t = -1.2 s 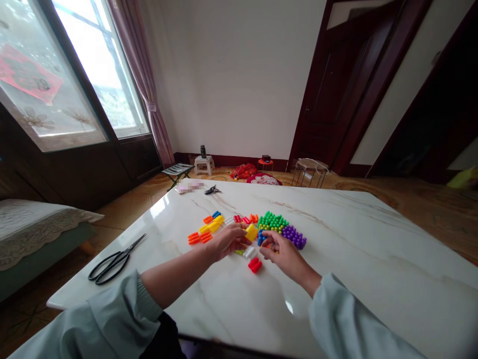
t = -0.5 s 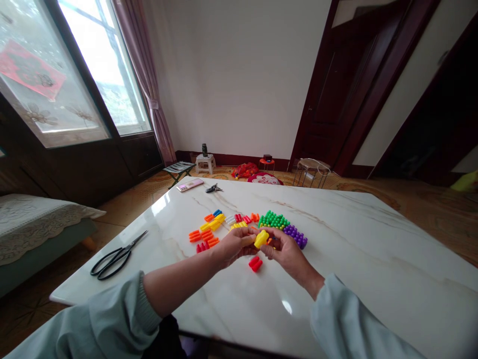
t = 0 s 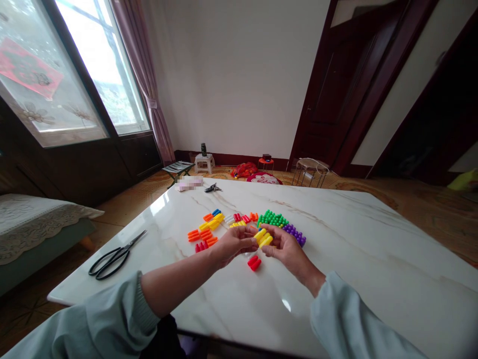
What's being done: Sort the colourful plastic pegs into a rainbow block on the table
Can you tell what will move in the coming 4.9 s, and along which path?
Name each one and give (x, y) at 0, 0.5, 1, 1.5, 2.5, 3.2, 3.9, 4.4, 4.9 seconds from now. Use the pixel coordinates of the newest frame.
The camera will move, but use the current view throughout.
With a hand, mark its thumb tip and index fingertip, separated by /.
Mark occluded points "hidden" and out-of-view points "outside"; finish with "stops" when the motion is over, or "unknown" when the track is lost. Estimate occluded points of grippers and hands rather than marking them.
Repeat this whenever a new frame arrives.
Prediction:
yellow peg block: (263, 237) (293, 256) (285, 249) (284, 246) stops
yellow peg block: (213, 224) (213, 224) (213, 224) (213, 224) (218, 228) (223, 233) stops
left hand: (261, 241)/(258, 235) (258, 246)/(254, 243) (255, 252)/(255, 248) (254, 252)/(256, 249) (216, 232)/(220, 223) (220, 239)/(225, 228) stops
right hand: (262, 246)/(261, 226) (293, 264)/(290, 251) (293, 255)/(283, 243) (294, 250)/(286, 244) (283, 242)/(281, 242) (281, 244)/(279, 245) (276, 246)/(273, 248) (274, 248)/(272, 251) (272, 250)/(271, 252)

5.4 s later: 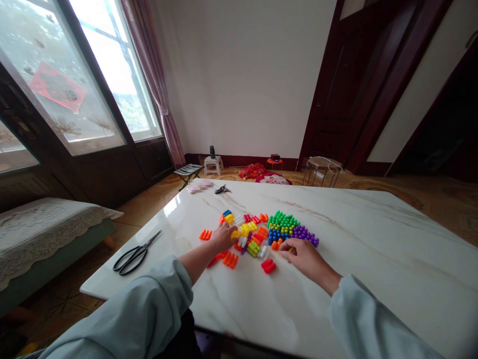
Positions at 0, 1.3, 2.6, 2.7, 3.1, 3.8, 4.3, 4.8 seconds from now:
yellow peg block: (235, 234) (272, 239) (300, 261) (299, 257) (293, 251) hidden hidden (292, 247)
yellow peg block: hidden (272, 252) (263, 245) (264, 245) (264, 246) (269, 250) (273, 247) (300, 232)
left hand: (236, 240)/(237, 231) (276, 256)/(277, 244) (267, 251)/(264, 240) (267, 251)/(265, 240) (267, 252)/(265, 241) (272, 258)/(272, 243) (276, 259)/(273, 243) (237, 230)/(243, 220)
right hand: (282, 251)/(281, 255) (273, 245)/(271, 234) (305, 262)/(304, 257) (304, 259)/(303, 254) (299, 256)/(299, 248) (272, 251)/(272, 245) (271, 251)/(271, 248) (299, 237)/(301, 233)

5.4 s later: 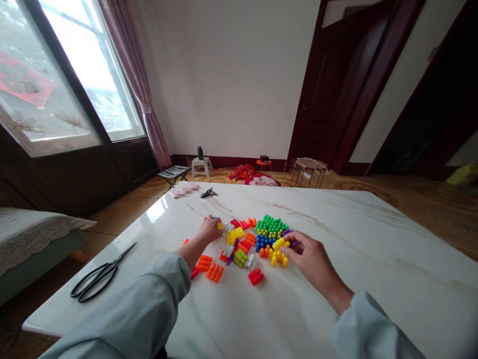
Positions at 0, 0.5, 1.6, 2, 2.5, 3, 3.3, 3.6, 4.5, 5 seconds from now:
yellow peg block: (279, 243) (274, 253) (287, 255) hidden hidden hidden hidden hidden hidden hidden
yellow peg block: (220, 226) hidden (243, 273) (244, 274) (241, 266) (244, 254) (248, 255) (250, 263) (296, 265) (292, 259)
blue peg block: hidden hidden (252, 263) (252, 258) (262, 262) (233, 277) stops
left hand: (221, 232)/(221, 223) (225, 230)/(227, 228) (255, 256)/(245, 254) (259, 256)/(256, 250) (254, 251)/(250, 249) (247, 247)/(249, 242) (249, 249)/(251, 242) (251, 251)/(255, 248) (258, 275)/(258, 274) (258, 278)/(258, 276)
right hand: (284, 247)/(284, 242) (280, 256)/(276, 252) (298, 260)/(291, 254) (274, 250)/(275, 252) (264, 268)/(269, 268) (258, 259)/(256, 248) (252, 266)/(250, 248) (251, 267)/(249, 257) (301, 269)/(299, 266) (297, 264)/(297, 260)

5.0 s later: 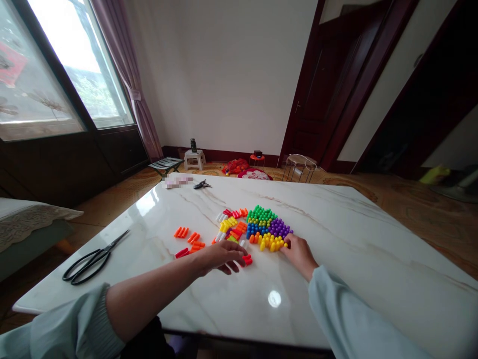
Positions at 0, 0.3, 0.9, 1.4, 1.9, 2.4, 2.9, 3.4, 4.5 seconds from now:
yellow peg block: hidden hidden hidden hidden (231, 225) (252, 235) (281, 226) (289, 245) (286, 244)
yellow peg block: hidden hidden hidden hidden hidden (238, 247) (228, 235) (233, 241) (249, 251)
yellow peg block: hidden hidden hidden hidden hidden hidden (233, 233) (233, 246) (238, 260)
left hand: (247, 258)/(247, 257) (232, 246)/(235, 243) (227, 234)/(236, 216) (226, 235)/(235, 219) (230, 230)/(233, 223) (254, 241)/(250, 240) (236, 223)/(237, 227) (241, 233)/(241, 236) (256, 240)/(253, 255)
right hand: (283, 248)/(283, 245) (287, 253)/(288, 247) (275, 248)/(275, 245) (273, 249)/(273, 248) (271, 251)/(270, 249) (251, 240)/(252, 234) (283, 228)/(283, 226) (297, 248)/(292, 245) (246, 257)/(246, 247)

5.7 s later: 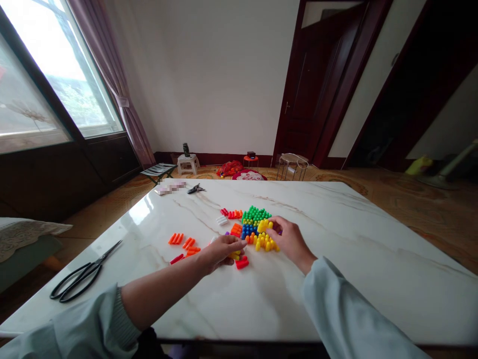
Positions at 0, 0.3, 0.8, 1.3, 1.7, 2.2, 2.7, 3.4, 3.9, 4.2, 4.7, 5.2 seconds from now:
yellow peg block: (264, 226) (294, 239) (289, 245) (288, 244) hidden hidden hidden (286, 245) stops
yellow peg block: (236, 255) (233, 243) (236, 243) (237, 244) (240, 246) (247, 234) (255, 239) (248, 241) (254, 245) stops
red peg block: (177, 259) (177, 259) (177, 259) (177, 259) (177, 259) (177, 259) (177, 259) (177, 259) (177, 259) (177, 259) (177, 259) (188, 255)
orange peg block: (176, 238) (176, 238) (176, 238) (176, 238) (176, 238) (176, 238) (176, 238) (176, 238) (176, 238) (176, 238) (180, 241) (192, 234)
orange peg block: (189, 243) (189, 243) (189, 243) (189, 243) (189, 243) (189, 243) (189, 243) (189, 243) (189, 243) (189, 243) (189, 243) (202, 238)
left hand: (248, 241)/(242, 248) (242, 247)/(239, 237) (244, 249)/(239, 239) (243, 248)/(240, 239) (246, 249)/(241, 237) (248, 238)/(241, 234) (230, 227)/(226, 225) (220, 224)/(217, 222) (214, 236)/(218, 232) (214, 235)/(219, 232) (176, 265)/(190, 231) (191, 263)/(199, 235)
right hand: (270, 231)/(267, 224) (300, 242)/(297, 239) (293, 249)/(291, 246) (294, 249)/(290, 244) (260, 241)/(257, 236) (245, 238)/(249, 237) (261, 236)/(258, 236) (253, 241)/(251, 242) (260, 234)/(257, 234) (267, 230)/(264, 230) stops

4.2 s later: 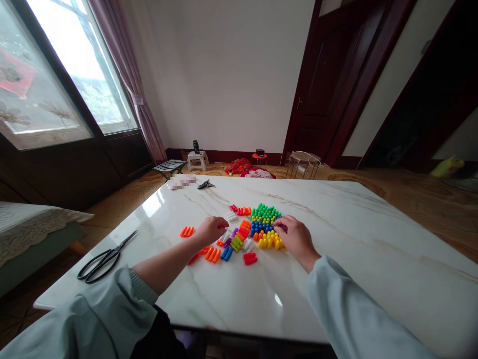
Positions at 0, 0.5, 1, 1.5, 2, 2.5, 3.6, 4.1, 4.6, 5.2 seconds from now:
red peg block: (250, 258) (250, 258) (250, 258) (250, 258) (251, 259) (252, 262) (272, 255) (262, 246) stops
red peg block: (193, 259) (193, 259) (204, 246) (216, 236) (216, 240) (216, 241) (241, 248) (239, 248) (246, 247) (260, 225)
orange peg block: (187, 231) (192, 233) (204, 227) (206, 223) (201, 221) stops
orange peg block: (200, 237) (200, 237) (213, 232) (219, 230) (224, 229) (224, 229) hidden hidden hidden hidden
left hand: (224, 230)/(229, 228) (188, 256)/(201, 225) (202, 256)/(209, 229) (223, 243)/(230, 230) (215, 243)/(217, 236) (221, 247)/(218, 237) (248, 255)/(245, 252) (242, 259)/(246, 249) (248, 253)/(247, 243) (255, 243)/(253, 234)
right hand: (277, 228)/(274, 228) (278, 228)/(274, 229) (277, 229)/(274, 230) (263, 246)/(257, 248) (255, 266)/(248, 259) (252, 264)/(252, 259) (277, 253)/(273, 255) (264, 245)/(263, 246) (260, 238)/(262, 242) (267, 229)/(266, 227)

